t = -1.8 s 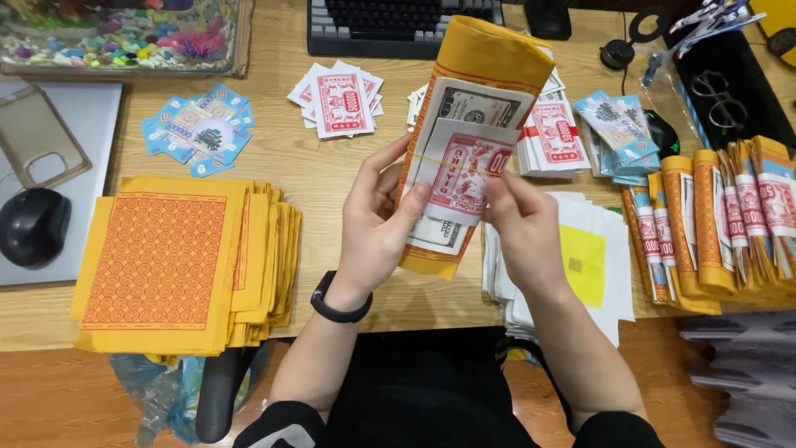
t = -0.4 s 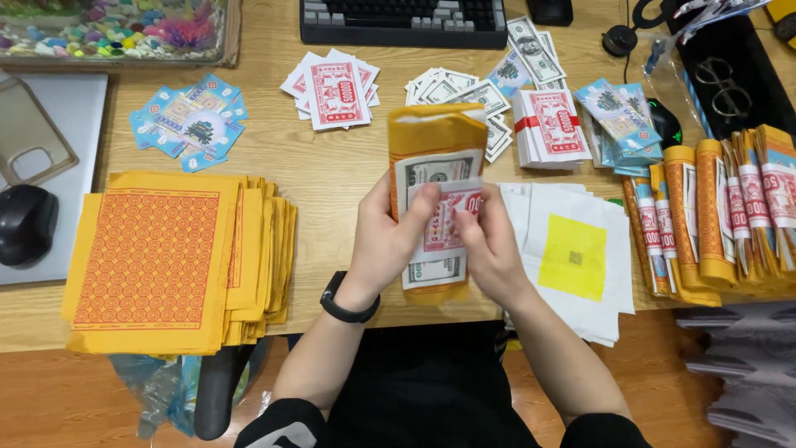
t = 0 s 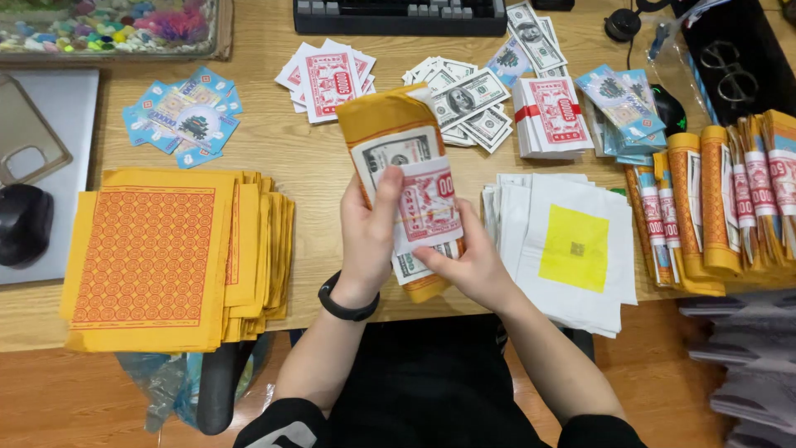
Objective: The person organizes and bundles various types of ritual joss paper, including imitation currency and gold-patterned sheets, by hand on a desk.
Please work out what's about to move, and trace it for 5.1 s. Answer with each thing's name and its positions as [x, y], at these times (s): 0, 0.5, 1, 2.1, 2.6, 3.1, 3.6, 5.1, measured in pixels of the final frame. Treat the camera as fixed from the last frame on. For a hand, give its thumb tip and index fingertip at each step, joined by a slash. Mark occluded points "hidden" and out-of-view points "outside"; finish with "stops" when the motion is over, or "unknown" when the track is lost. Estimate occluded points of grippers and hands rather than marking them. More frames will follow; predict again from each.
banded yellow joss paper bundle with banknotes: [404, 193] [425, 176] outside hidden hidden hidden hidden hidden
yellow joss paper sheets with red coin pattern: [148, 259] [148, 259] [148, 259] [148, 259] [148, 259] [149, 246] [147, 242] [133, 247]
left hand: [395, 167]/[403, 163] [399, 173]/[403, 150] [416, 185]/[425, 175] [446, 235]/[457, 233] [210, 234]/[167, 212] [222, 256]/[174, 227] [212, 254]/[167, 225] [178, 242]/[114, 216]
right hand: [419, 253]/[433, 207] [444, 258]/[453, 229] outside [574, 242]/[563, 217] [542, 241]/[529, 220] [543, 250]/[529, 224] [428, 237]/[407, 219] [179, 206]/[165, 188]

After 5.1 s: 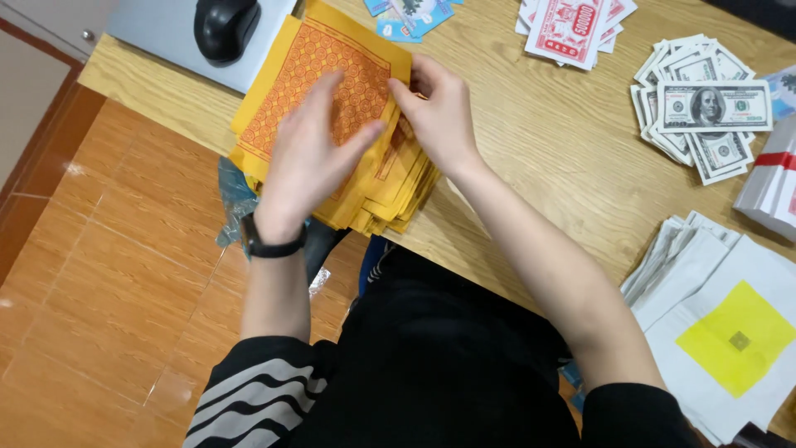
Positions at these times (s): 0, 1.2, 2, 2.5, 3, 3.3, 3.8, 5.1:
yellow joss paper sheets with red coin pattern: [321, 100] [554, 201] [554, 201] [554, 201] [554, 201] [554, 201] [554, 201] [592, 252]
white joss paper sheets with yellow square: [739, 340] [739, 340] [753, 333] [761, 325] [622, 217] [558, 200] [565, 202] [562, 209]
left hand: [382, 122]/[334, 63] [714, 293]/[738, 277] [793, 387]/outside [776, 361]/outside [594, 205]/[625, 125] [535, 183]/[551, 115] [533, 180]/[529, 130] [535, 232]/[542, 227]
right hand: [391, 83]/[387, 57] [759, 336]/[759, 377] [781, 358]/[761, 340] [767, 374]/[755, 379] [697, 313]/[670, 315] [600, 272]/[592, 269] [602, 268]/[594, 262] [571, 175]/[590, 176]

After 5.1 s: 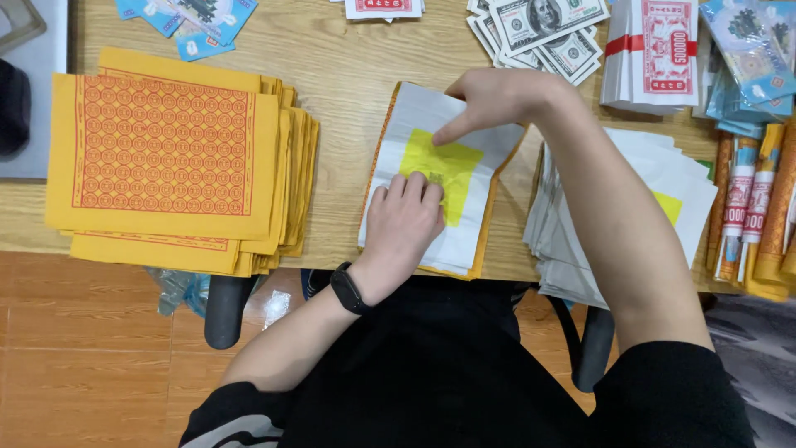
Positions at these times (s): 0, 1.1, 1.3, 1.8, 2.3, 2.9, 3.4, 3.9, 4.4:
yellow joss paper sheets with red coin pattern: [485, 205] [524, 123] [518, 154] [528, 172] [564, 304] [515, 202] [402, 151] [402, 152] [410, 162]
white joss paper sheets with yellow square: [439, 177] [526, 197] [515, 211] [520, 215] hidden hidden [444, 155] [446, 170] [452, 185]
imitation hundred-dollar bill: [547, 15] [547, 15] [547, 15] [547, 15] [547, 15] [547, 15] [547, 15] outside outside
left hand: [427, 207]/[429, 201] [454, 194]/[461, 171] [410, 215]/[466, 175] [434, 199]/[457, 169] [465, 277]/[508, 238] [507, 203]/[510, 174] [392, 143]/[398, 129] [396, 137]/[402, 120] [403, 142]/[412, 128]
right hand: [433, 140]/[456, 133] [596, 190]/[571, 147] [585, 196]/[564, 162] [614, 197]/[581, 167] [642, 223]/[612, 261] [549, 164]/[556, 118] [561, 39]/[557, 21] [570, 35]/outside outside

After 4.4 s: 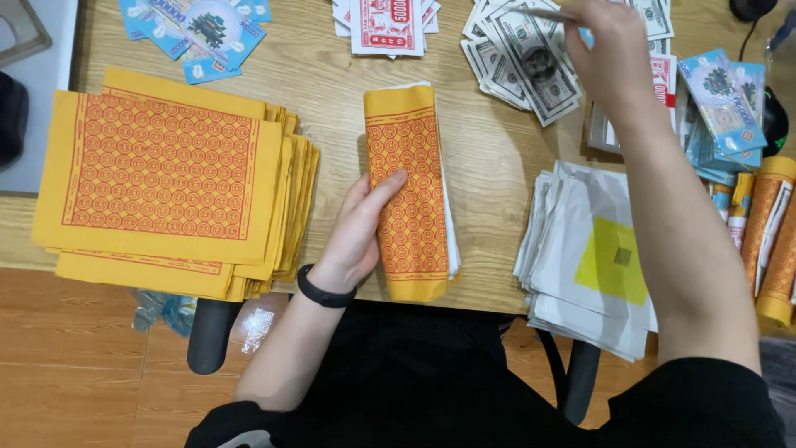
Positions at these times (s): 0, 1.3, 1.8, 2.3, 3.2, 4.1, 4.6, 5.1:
yellow joss paper sheets with red coin pattern: [408, 193] [432, 236] [435, 259] [352, 154] [363, 169] [377, 169] [431, 174] [446, 182]
white joss paper sheets with yellow square: [449, 218] hidden hidden [386, 153] [398, 161] hidden hidden hidden
imitation hundred-dollar bill: [547, 14] [421, 227] [414, 237] [317, 176] [346, 182] [352, 172] [424, 181] [449, 191]
blue imitation banknote: [197, 25] hidden hidden [392, 49] hidden hidden hidden hidden
red and white 500000 joss note: [387, 22] [387, 22] [387, 22] [387, 22] hidden outside [489, 161] [499, 168]
left hand: [403, 175]/[411, 161] [431, 203]/[432, 187] [422, 206]/[432, 203] [345, 171]/[341, 148] [358, 177]/[359, 154] [362, 166]/[363, 139] [416, 171]/[413, 145] [430, 168]/[432, 154]

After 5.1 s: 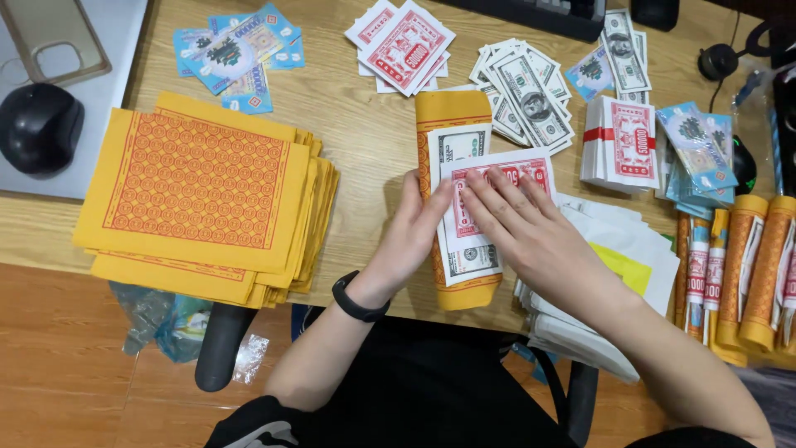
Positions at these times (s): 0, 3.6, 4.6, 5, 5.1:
yellow joss paper sheets with red coin pattern: [458, 199] [532, 307] [519, 330] [510, 276] [526, 288]
white joss paper sheets with yellow square: hidden [537, 292] [535, 310] [525, 231] [550, 259]
imitation hundred-dollar bill: [464, 203] hidden [490, 352] [494, 301] [497, 318]
red and white 500000 joss note: [500, 197] [474, 312] [476, 327] [474, 273] [484, 281]
left hand: [445, 185]/[445, 175] [498, 302]/[503, 281] [496, 334]/[510, 311] [490, 289]/[489, 273] [500, 296]/[499, 278]
right hand: [514, 234]/[463, 194] [777, 322]/[775, 298] [566, 336]/[549, 347] [532, 321]/[547, 286] [520, 314]/[534, 293]

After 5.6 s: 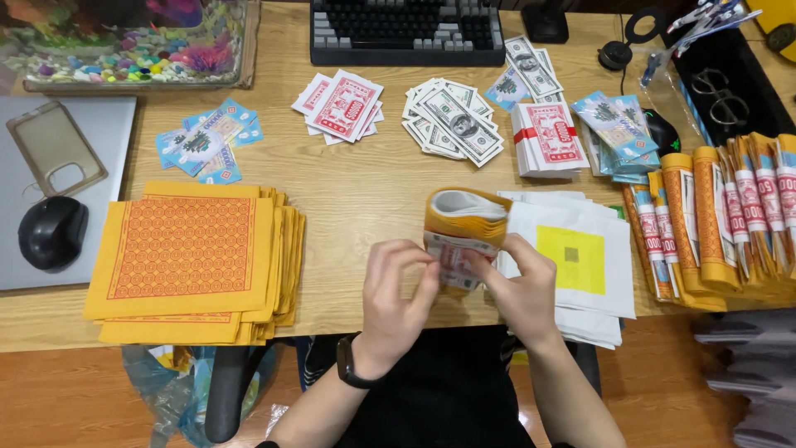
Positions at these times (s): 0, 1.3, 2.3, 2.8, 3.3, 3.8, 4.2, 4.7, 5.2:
yellow joss paper sheets with red coin pattern: [464, 236] [487, 218] [476, 199] [479, 232] [481, 256] [468, 224] outside hidden hidden
white joss paper sheets with yellow square: [466, 205] [539, 203] hidden hidden hidden hidden hidden hidden hidden
imitation hundred-dollar bill: [458, 268] hidden [473, 216] [470, 245] [473, 271] [468, 242] outside hidden hidden
red and white 500000 joss note: [460, 258] [459, 239] [470, 219] [465, 253] [469, 275] [477, 246] outside hidden hidden
left hand: [439, 261]/[430, 252] [383, 241]/[390, 219] [426, 230]/[415, 179] [432, 259]/[428, 225] [451, 256]/[454, 254] [442, 232]/[451, 220] [442, 249]/[453, 248] [438, 251]/[449, 255] [541, 313]/[548, 303]
right hand: [470, 254]/[479, 247] [467, 237]/[473, 228] [464, 224]/[470, 237] [469, 229]/[480, 209] [486, 224]/[506, 197] [477, 264]/[486, 238] outside [740, 185]/[735, 174] [592, 207]/[575, 196]

